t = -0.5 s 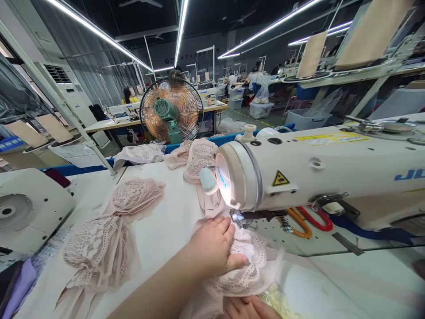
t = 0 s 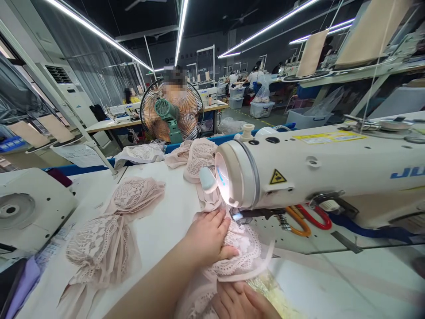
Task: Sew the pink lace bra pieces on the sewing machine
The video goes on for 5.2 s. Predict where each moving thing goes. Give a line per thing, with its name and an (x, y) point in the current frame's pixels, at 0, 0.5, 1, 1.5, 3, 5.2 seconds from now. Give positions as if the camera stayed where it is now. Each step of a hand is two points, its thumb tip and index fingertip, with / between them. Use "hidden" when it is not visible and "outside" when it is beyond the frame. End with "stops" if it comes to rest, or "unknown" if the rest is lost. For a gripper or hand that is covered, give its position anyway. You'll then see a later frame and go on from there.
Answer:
pink lace bra piece: (229, 264) (199, 268) (202, 267) (203, 261) (197, 252) (215, 255)
left hand: (240, 254)/(228, 221) (198, 230)/(208, 217) (259, 312)/(245, 264) (246, 301)/(245, 263) (230, 241)/(231, 224) (227, 251)/(229, 243)

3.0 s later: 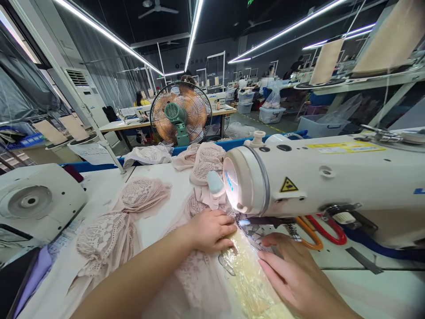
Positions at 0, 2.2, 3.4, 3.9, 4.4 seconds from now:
pink lace bra piece: (201, 255) (220, 261) (226, 255) (228, 251) (226, 241)
left hand: (235, 247)/(237, 230) (232, 257)/(234, 249) (241, 266)/(235, 248) (234, 291)/(225, 229) (215, 252)/(216, 210)
right hand: (265, 260)/(261, 259) (261, 291)/(244, 266) (265, 274)/(250, 258) (267, 276)/(250, 265) unknown

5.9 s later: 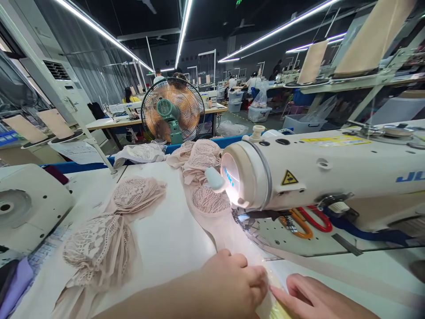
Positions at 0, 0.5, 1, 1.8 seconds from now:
pink lace bra piece: (220, 220) (219, 214) (216, 211) (214, 210)
left hand: outside/(265, 285) (252, 290)/(256, 265) (242, 264)/(252, 261) (242, 266)/(243, 244)

